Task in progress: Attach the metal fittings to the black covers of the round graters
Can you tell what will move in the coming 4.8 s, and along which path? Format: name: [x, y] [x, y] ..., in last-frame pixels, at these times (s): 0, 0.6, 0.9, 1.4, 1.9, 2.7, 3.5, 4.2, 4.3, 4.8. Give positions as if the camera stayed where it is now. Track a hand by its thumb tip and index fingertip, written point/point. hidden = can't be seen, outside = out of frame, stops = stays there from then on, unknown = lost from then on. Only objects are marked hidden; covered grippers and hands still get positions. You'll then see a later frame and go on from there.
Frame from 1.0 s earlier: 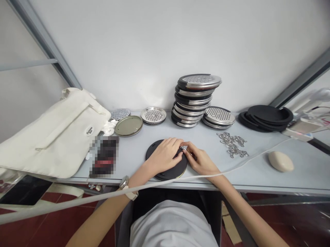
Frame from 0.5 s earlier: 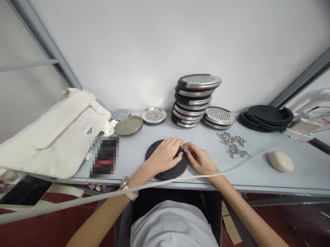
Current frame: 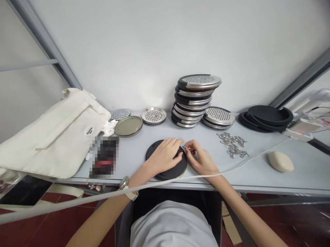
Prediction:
right hand: [186, 150]/[185, 150] [186, 150]/[183, 150] [186, 148]/[184, 147] [185, 149]/[180, 147] [185, 151]/[180, 147] [185, 150]/[181, 148] [185, 150]/[178, 146] [187, 155]/[176, 146] [187, 155]/[176, 146] [181, 171]/[178, 147]

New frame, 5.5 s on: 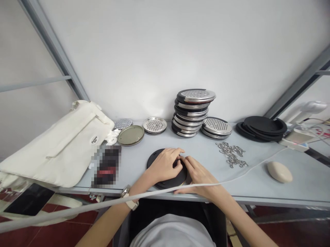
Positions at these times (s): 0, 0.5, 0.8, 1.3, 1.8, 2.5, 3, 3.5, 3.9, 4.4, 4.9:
round grater with black cover: [167, 169] [169, 161] [172, 162] [168, 159] [164, 157] [160, 157] [165, 161] [167, 162] stops
left hand: [179, 162]/[186, 153] [182, 153]/[184, 158] [180, 150]/[183, 160] [174, 181]/[184, 169] [162, 173]/[172, 166] [160, 173]/[169, 166] [168, 181]/[178, 177] [183, 173]/[186, 169] [182, 161]/[182, 161] stops
right hand: [175, 193]/[177, 159] [174, 170]/[179, 158] [176, 173]/[182, 162] [175, 177]/[184, 167] [174, 172]/[184, 166] [193, 161]/[195, 162] [189, 158]/[188, 156] [188, 158]/[185, 156] [187, 159]/[184, 158] [187, 160]/[183, 159] [188, 160]/[183, 161]

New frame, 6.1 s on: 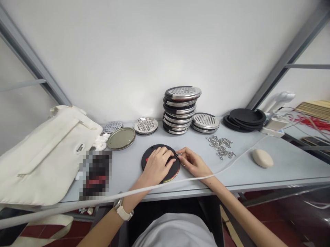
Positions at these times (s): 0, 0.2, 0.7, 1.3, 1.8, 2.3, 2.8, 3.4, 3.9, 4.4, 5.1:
round grater with black cover: [161, 163] [161, 164] [161, 163] [161, 163] [161, 164] [161, 164] [161, 164] [161, 164] [161, 163] [161, 163] [165, 171]
left hand: [174, 158]/[174, 159] [174, 158]/[174, 159] [174, 158]/[174, 159] [175, 158]/[175, 159] [175, 158]/[175, 160] [175, 158]/[176, 157] [174, 159]/[179, 156] [174, 158]/[177, 159] [169, 157]/[176, 158] [144, 161]/[147, 156] [153, 155]/[151, 148]
right hand: [179, 156]/[178, 155] [179, 156]/[178, 154] [179, 155]/[181, 160] [181, 158]/[185, 162] [181, 158]/[184, 164] [181, 157]/[183, 164] [181, 158]/[182, 164] [180, 161]/[179, 163] [172, 168]/[176, 159] [171, 170]/[176, 159] [179, 200]/[179, 163]

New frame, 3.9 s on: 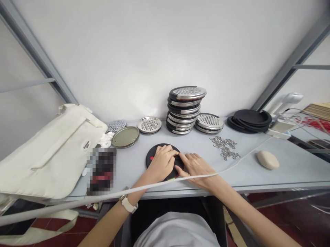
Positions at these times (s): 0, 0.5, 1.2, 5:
round grater with black cover: [165, 162] [165, 162] [170, 169] [216, 119]
left hand: [173, 156]/[180, 157] [148, 159]/[151, 155] [158, 153]/[155, 147] [164, 166]/[167, 171]
right hand: [176, 167]/[180, 158] [175, 169]/[180, 158] [183, 199]/[183, 163] [222, 118]/[221, 118]

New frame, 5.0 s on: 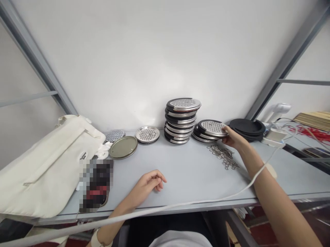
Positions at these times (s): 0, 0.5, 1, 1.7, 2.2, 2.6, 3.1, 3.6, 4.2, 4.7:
olive green round metal tray: [123, 147] [123, 147] [123, 147] [124, 146] [127, 139] [165, 169] stops
perforated metal grater disc: [115, 135] [115, 135] [115, 135] [115, 135] [115, 135] [115, 135] [115, 135] [117, 135] [116, 133] [119, 122]
left hand: [162, 178]/[166, 183] [162, 178]/[166, 184] [163, 179]/[166, 185] [134, 156]/[135, 154] [128, 144]/[128, 147] [165, 182]/[165, 183] [124, 140]/[126, 141] [114, 139]/[115, 141] [112, 134]/[111, 136] [117, 127]/[116, 132]

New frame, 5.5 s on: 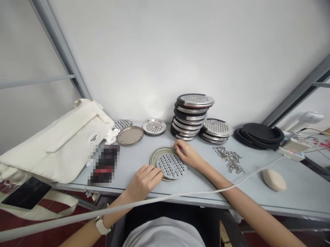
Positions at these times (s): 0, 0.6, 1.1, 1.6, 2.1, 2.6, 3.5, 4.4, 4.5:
olive green round metal tray: [167, 163] [168, 163] [168, 164] [168, 164] [168, 164] [169, 164] [169, 173] stops
perforated metal grater disc: [171, 165] [169, 163] [170, 164] [170, 163] [170, 163] [171, 163] [171, 173] stops
left hand: [159, 175]/[162, 175] [158, 174]/[162, 171] [159, 175]/[165, 174] [162, 174]/[163, 174] [159, 172]/[161, 172] [153, 171]/[161, 172] [165, 195]/[171, 170] [171, 204]/[169, 155] [171, 203]/[169, 154]
right hand: [177, 147]/[175, 149] [177, 148]/[174, 148] [177, 150]/[174, 149] [177, 149]/[173, 150] [176, 150]/[173, 149] [182, 154]/[181, 155] [175, 156]/[172, 152] [177, 160]/[174, 161] [177, 159]/[174, 161]

